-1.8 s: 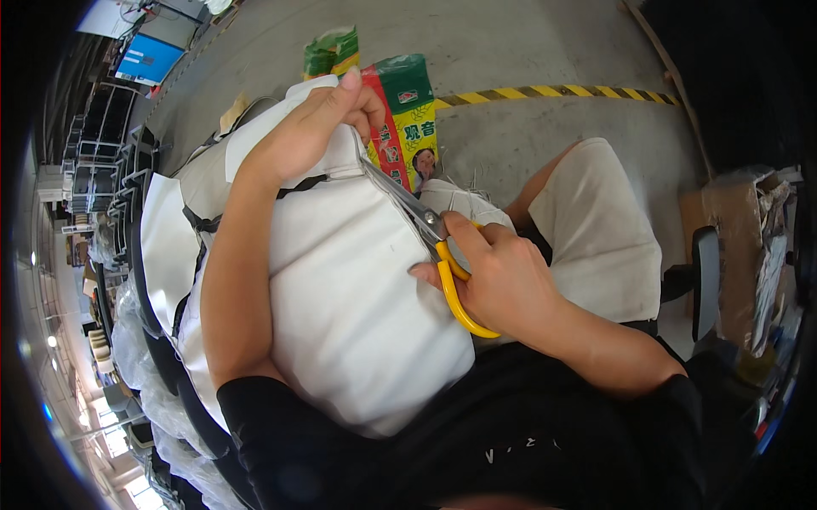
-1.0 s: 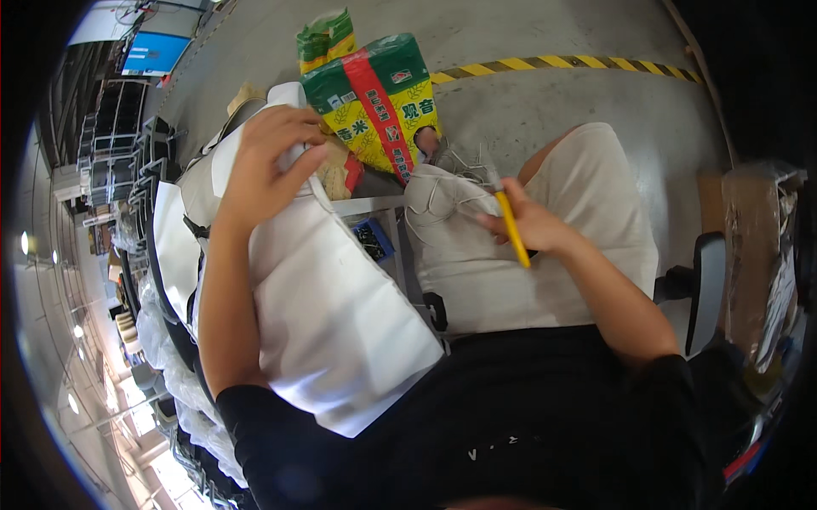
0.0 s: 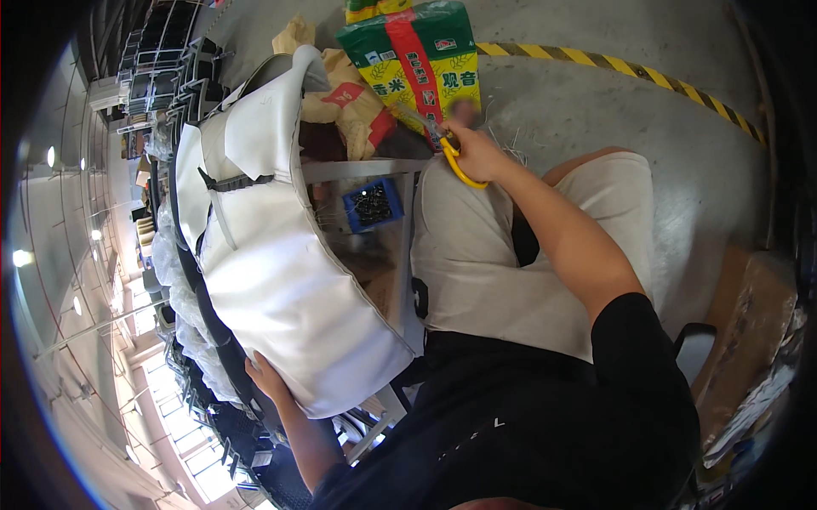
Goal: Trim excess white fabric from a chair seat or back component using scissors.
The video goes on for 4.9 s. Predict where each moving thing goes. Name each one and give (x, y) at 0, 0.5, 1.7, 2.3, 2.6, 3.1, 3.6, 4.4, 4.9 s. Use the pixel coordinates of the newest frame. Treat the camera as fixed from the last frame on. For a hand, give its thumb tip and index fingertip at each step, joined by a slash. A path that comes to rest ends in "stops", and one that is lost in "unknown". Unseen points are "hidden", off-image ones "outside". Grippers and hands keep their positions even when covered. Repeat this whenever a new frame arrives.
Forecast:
yellow-handled scissors: (444, 143) (526, 89) (379, 281) (376, 275) (383, 273) (408, 241) (423, 226) (427, 284) (418, 293)
white chair cover: (274, 249) (269, 248) (296, 288) (300, 295) (295, 292) (304, 271) (306, 267) (308, 273) (310, 276)
left hand: (254, 351)/(245, 358) (250, 354)/(246, 360) (240, 248)/(230, 251) (247, 246)/(245, 255) (278, 227)/(286, 188) (355, 259)/(362, 245) (365, 239)/(348, 233) (359, 239)/(339, 235) (359, 239)/(338, 233)
right hand: (445, 156)/(441, 130) (512, 93)/(532, 85) (355, 313)/(372, 272) (357, 292)/(372, 260) (356, 293)/(372, 258) (373, 262)/(398, 229) (379, 256)/(407, 217) (401, 336)/(420, 254) (393, 337)/(415, 260)

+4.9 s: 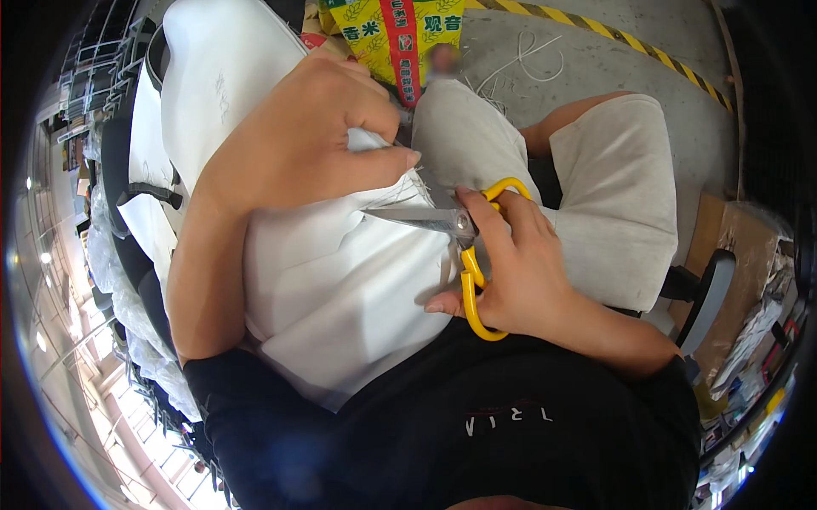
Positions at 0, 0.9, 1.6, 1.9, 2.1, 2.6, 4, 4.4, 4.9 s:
yellow-handled scissors: (466, 237) (476, 237) (465, 235) (476, 245) (476, 238) (480, 232) (490, 225) (483, 209) (461, 190)
white chair cover: (313, 227) (309, 225) (312, 219) (305, 221) (301, 223) (304, 224) (300, 222) (298, 210) (292, 214)
left hand: (391, 161)/(358, 153) (394, 154)/(351, 152) (403, 133)/(355, 143) (401, 128)/(351, 135) (404, 118)/(351, 121) (404, 109)/(358, 124) (400, 79)/(407, 76) (383, 58)/(401, 56) (346, 59)/(329, 69)
right hand: (432, 305)/(462, 192) (450, 297)/(470, 200) (435, 287)/(465, 198) (451, 303)/(461, 218) (450, 295)/(465, 209) (451, 290)/(467, 198) (464, 287)/(473, 200) (458, 277)/(473, 197) (438, 248)/(459, 171)

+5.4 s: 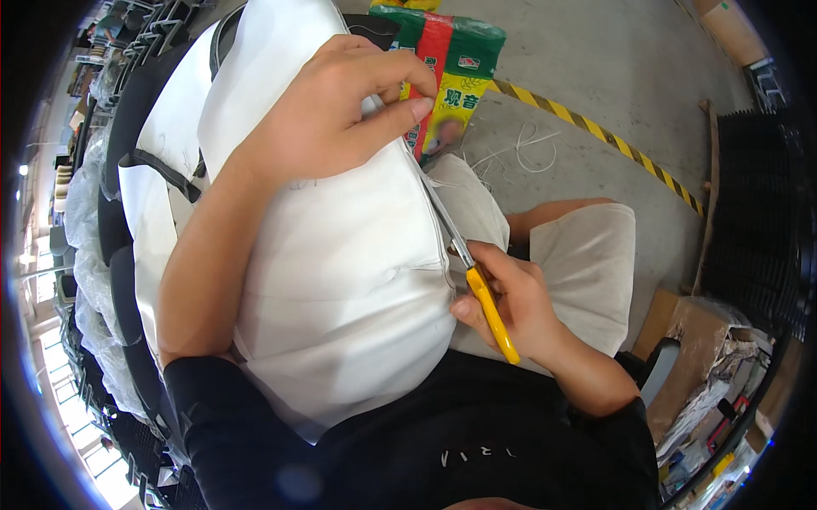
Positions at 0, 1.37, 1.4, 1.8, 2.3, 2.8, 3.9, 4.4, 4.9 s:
yellow-handled scissors: (468, 264) (440, 197) (439, 196) (449, 199) (432, 173) (425, 213) (485, 291) (479, 222) (483, 220)
white chair cover: (313, 245) (309, 234) (307, 233) (309, 233) (309, 229) (307, 247) (353, 221) stops
left hand: (407, 106)/(413, 99) (353, 64)/(344, 55) (354, 64)/(345, 56) (348, 50)/(337, 45) (345, 44)/(340, 43) (386, 82)/(383, 70) (439, 94)/(413, 89) (445, 84)/(406, 80) (446, 73)/(416, 74)
right hand: (440, 310)/(460, 256) (419, 235)/(437, 201) (417, 230)/(434, 201) (424, 228)/(433, 205) (407, 197)/(425, 181) (405, 235)/(407, 223) (478, 343)/(464, 270) (466, 263)/(460, 220) (462, 261)/(464, 221)

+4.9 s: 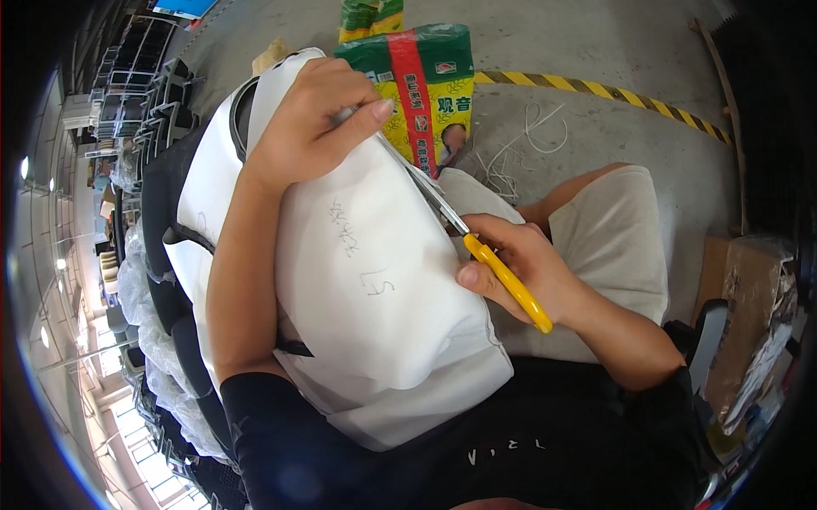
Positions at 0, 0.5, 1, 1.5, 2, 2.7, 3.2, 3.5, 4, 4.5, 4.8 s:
yellow-handled scissors: (466, 235) (449, 212) (457, 212) (446, 185) (431, 165) (424, 143) (422, 130) (420, 127) (403, 121) (477, 122) (555, 146)
white chair cover: (345, 265) (342, 261) (332, 262) (335, 260) (335, 262) (341, 262) (343, 262) (341, 261) (344, 256) (335, 258) (328, 274)
left hand: (385, 110)/(361, 121) (375, 93)/(383, 78) (354, 87)/(341, 87) (356, 74)/(344, 78) (344, 54)/(335, 66) (339, 39)/(328, 47) (331, 29)/(322, 41) (330, 29)/(321, 41) (325, 31)/(319, 41) (315, 42)/(309, 52) (305, 69)/(299, 61)
right hand: (447, 281)/(454, 239) (428, 250)/(443, 213) (435, 251)/(450, 206) (422, 221)/(440, 189) (405, 192)/(429, 168) (399, 172)/(422, 144) (398, 165)/(429, 131) (391, 159)/(425, 133) (375, 146)/(415, 123) (462, 132)/(472, 131) (535, 138)/(538, 149)

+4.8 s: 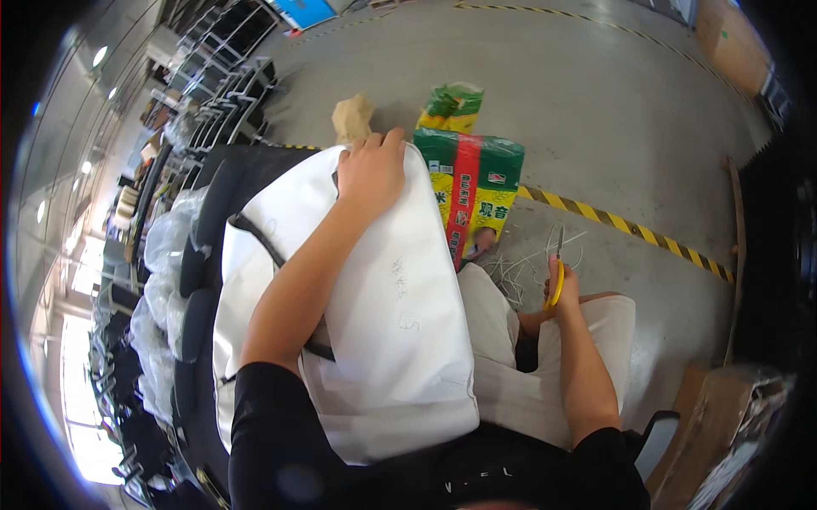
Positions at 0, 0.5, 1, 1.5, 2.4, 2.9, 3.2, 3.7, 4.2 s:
yellow-handled scissors: (559, 265) (554, 251) (549, 255) (543, 259) (543, 261) (536, 264) (540, 265) (541, 269) (525, 292)
white chair cover: (351, 312) (353, 332) (271, 293) (278, 355) (335, 384) (305, 383) (259, 328) (322, 323) (338, 329)
left hand: (391, 149)/(387, 139) (282, 191)/(292, 166) (150, 121)/(133, 100) (164, 431)/(149, 448) (221, 385)/(209, 392) (189, 403)/(177, 389) (150, 269)/(134, 251) (413, 302)/(406, 281) (423, 311)/(409, 280)
right hand: (544, 255)/(545, 265) (544, 238)/(541, 257) (542, 240)/(536, 256) (532, 244)/(529, 261) (533, 250)/(529, 264) (525, 255)/(524, 270) (527, 259)/(528, 273) (530, 259)/(529, 275) (523, 300)/(508, 292)

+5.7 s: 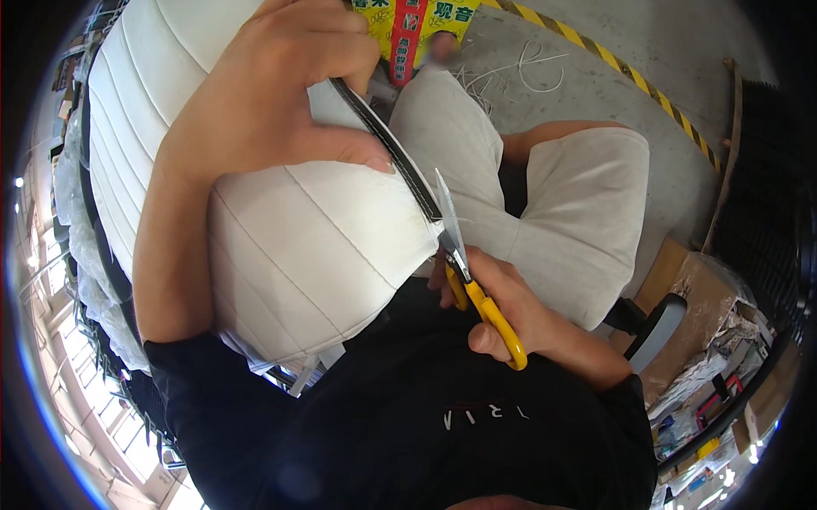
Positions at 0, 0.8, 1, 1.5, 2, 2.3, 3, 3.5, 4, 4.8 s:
yellow-handled scissors: (465, 277) (473, 271) (478, 267) (475, 241) (482, 233) (461, 199) (460, 206) (466, 204) (448, 162) (449, 231)
white chair cover: (262, 185) (261, 188) (258, 189) (248, 190) (240, 175) (239, 168) (240, 156) (238, 152) (230, 155) (236, 157)
left hand: (359, 165)/(336, 92) (377, 154)/(338, 93) (384, 152)/(345, 89) (388, 160)/(353, 89) (369, 99)/(335, 31) (352, 96)/(321, 33) (342, 103)/(316, 34) (336, 107)/(312, 30) (350, 102)/(321, 26) (334, 115)/(324, 52)
right hand: (466, 352)/(436, 254) (472, 344)/(446, 251) (472, 336)/(452, 251) (474, 309)/(452, 226) (484, 288)/(462, 235) (450, 253)/(434, 181) (448, 293)/(430, 181) (457, 265)/(430, 189) (431, 229)/(415, 143) (441, 282)/(422, 205)

